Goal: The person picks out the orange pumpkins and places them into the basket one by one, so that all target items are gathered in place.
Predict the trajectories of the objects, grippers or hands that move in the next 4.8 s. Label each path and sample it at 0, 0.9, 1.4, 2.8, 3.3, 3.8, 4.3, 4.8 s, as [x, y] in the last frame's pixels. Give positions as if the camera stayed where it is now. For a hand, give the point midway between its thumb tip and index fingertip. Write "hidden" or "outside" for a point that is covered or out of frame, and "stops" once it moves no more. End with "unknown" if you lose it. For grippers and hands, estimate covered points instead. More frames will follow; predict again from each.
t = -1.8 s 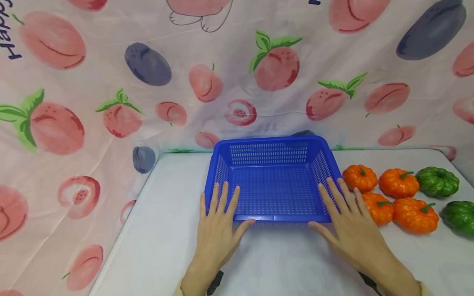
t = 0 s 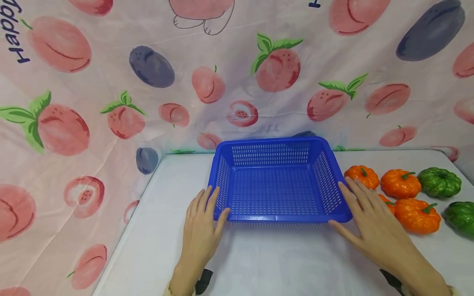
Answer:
small orange pumpkin: [381, 208] [381, 208] [381, 208] [381, 208] [370, 206] [370, 206] [370, 205] [372, 202]
left hand: [224, 198] [216, 193] stops
right hand: [334, 202] [346, 204] [353, 207] [363, 211] [363, 207] [363, 208] [363, 207] [366, 205]

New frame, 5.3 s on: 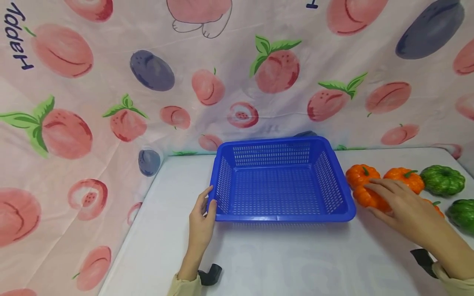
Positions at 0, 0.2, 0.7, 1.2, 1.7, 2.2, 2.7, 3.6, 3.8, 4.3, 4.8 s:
small orange pumpkin: [371, 196] [370, 192] [369, 186] [361, 178] [350, 174] [339, 172] [327, 170] [316, 175] [315, 177] [312, 182] [309, 185]
right hand: [366, 199] [366, 197] [365, 190] [357, 183] [345, 179] [332, 176] [322, 173] [311, 179] [310, 181] [308, 185] [306, 188]

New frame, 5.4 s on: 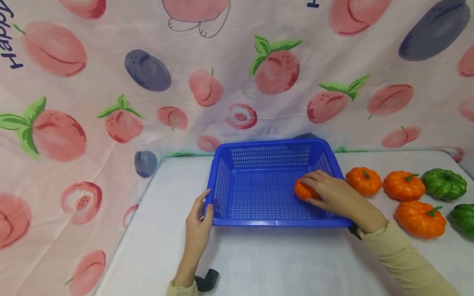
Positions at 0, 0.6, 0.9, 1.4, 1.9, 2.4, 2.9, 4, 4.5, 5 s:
right hand: [304, 191] [302, 193] [302, 193] [304, 193] [308, 189] [318, 184] [326, 182] [340, 178] [346, 176] [349, 172]

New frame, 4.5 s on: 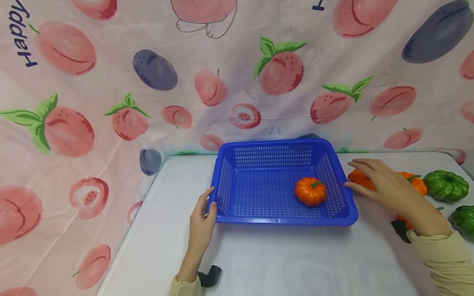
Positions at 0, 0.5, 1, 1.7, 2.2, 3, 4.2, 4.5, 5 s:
small orange pumpkin: [365, 182] [365, 182] [365, 182] [365, 182] [364, 181] [362, 178] [358, 166] [358, 163] [356, 159]
right hand: [348, 176] [351, 173] [353, 173] [357, 175] [358, 179] [354, 177] [350, 166] [352, 164] [350, 161]

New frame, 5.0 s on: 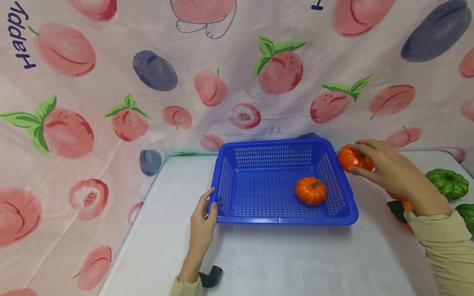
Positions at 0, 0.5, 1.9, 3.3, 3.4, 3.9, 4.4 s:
small orange pumpkin: [356, 159] [349, 155] [321, 152] [307, 160] [306, 162] [303, 165] [302, 166]
right hand: [351, 160] [343, 157] [316, 154] [302, 161] [301, 161] [298, 164] [297, 163]

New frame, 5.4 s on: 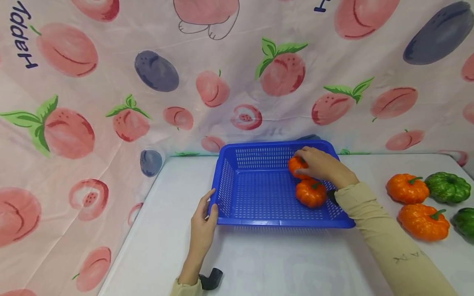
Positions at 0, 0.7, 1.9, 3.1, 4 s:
right hand: [296, 165] [296, 168] [297, 166] [313, 166] [332, 174]

